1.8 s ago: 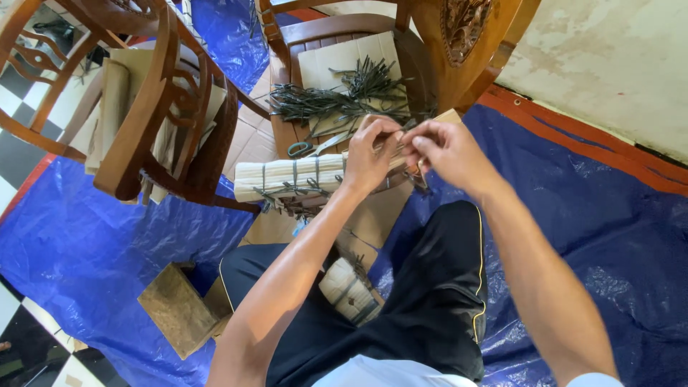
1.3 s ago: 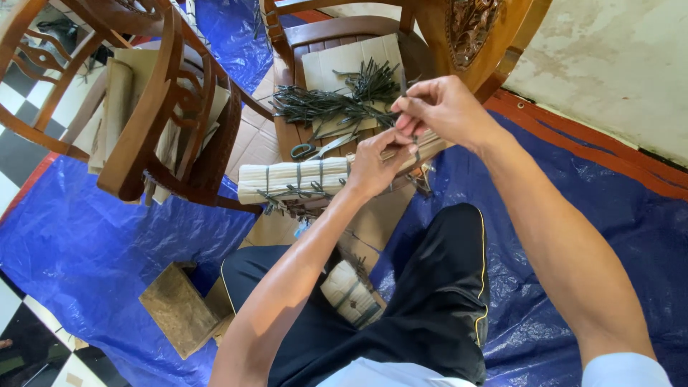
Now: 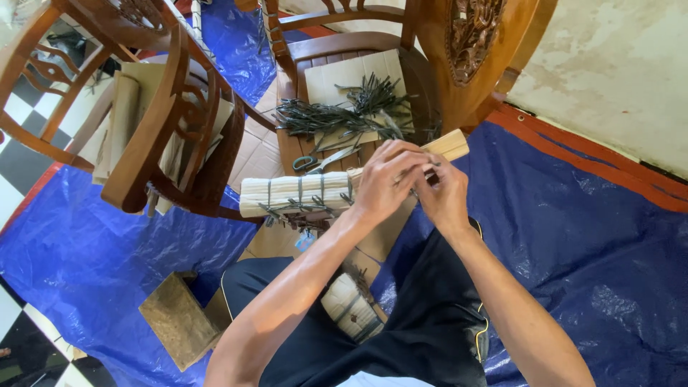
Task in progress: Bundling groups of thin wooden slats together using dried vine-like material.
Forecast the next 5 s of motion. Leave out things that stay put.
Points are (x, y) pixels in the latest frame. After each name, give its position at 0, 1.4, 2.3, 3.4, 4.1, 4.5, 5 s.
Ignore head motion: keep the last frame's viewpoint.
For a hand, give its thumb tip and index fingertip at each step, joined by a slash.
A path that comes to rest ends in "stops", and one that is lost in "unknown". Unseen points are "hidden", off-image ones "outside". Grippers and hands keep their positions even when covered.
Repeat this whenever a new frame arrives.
dark vine strip: (421, 170) (404, 155) (421, 167) (414, 154) (429, 155) (419, 160) (417, 158)
left hand: (425, 169)/(427, 158) (400, 141)/(395, 143) (414, 174)/(405, 169) (410, 189)/(421, 182) (406, 165)/(410, 152) stops
right hand: (414, 170)/(417, 157) (413, 177)/(423, 177) (432, 170)/(429, 168) (414, 162)/(419, 161) (423, 155)/(419, 156) (421, 156)/(428, 152) (420, 157)/(424, 156)

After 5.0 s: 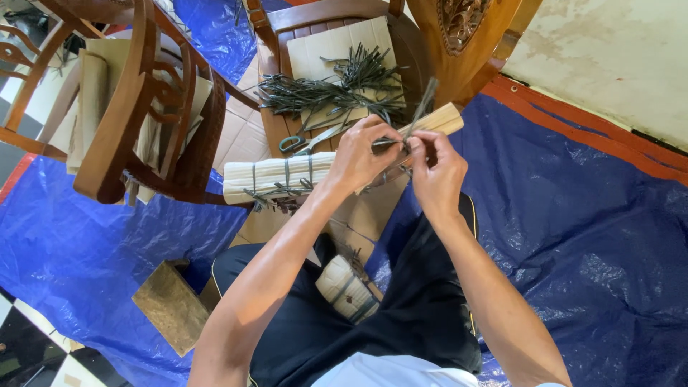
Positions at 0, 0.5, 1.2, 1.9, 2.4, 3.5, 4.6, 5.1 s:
dark vine strip: (407, 140) (405, 138) (405, 142) (402, 141) (405, 147) (416, 151) stops
bunch of dark vine strips: (381, 106) (381, 106) (381, 106) (381, 106) (381, 106) (394, 129) (411, 58) (406, 55)
left hand: (398, 148)/(398, 138) (397, 151)/(396, 138) (393, 146)/(386, 138) (397, 160)/(395, 148) (393, 168)/(388, 160) (372, 119)/(373, 119) (394, 95)/(381, 82) (363, 88)/(366, 81)
right hand: (411, 139)/(416, 138) (407, 144)/(409, 136) (413, 147)/(409, 149) (405, 139)/(405, 140) (411, 126)/(421, 128) (406, 79)/(410, 86) (392, 86)/(406, 94) (394, 86)/(402, 92)

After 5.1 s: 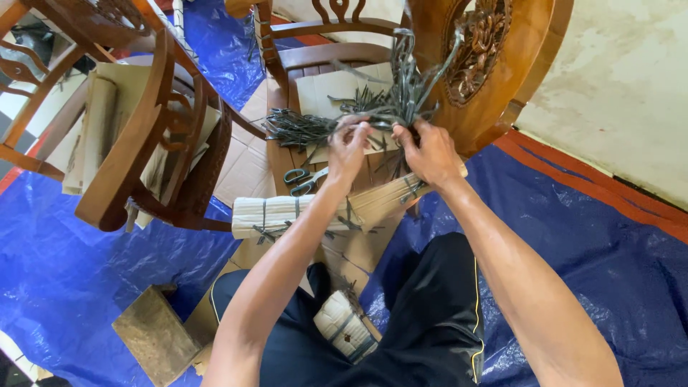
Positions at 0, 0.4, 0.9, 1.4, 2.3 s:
bunch of dark vine strips: (409, 102) (403, 108) (392, 110) (393, 112) (388, 137)
dark vine strip: (371, 123) (357, 112) (353, 116) (334, 122) (249, 136)
left hand: (365, 124)/(368, 118) (369, 120)/(372, 111) (364, 120)/(368, 119) (337, 119)/(341, 114) (273, 139)/(282, 139)
right hand: (396, 127)/(402, 132) (391, 132)/(405, 142) (389, 138)/(405, 143) (390, 141)/(403, 145) (384, 96)/(404, 79)

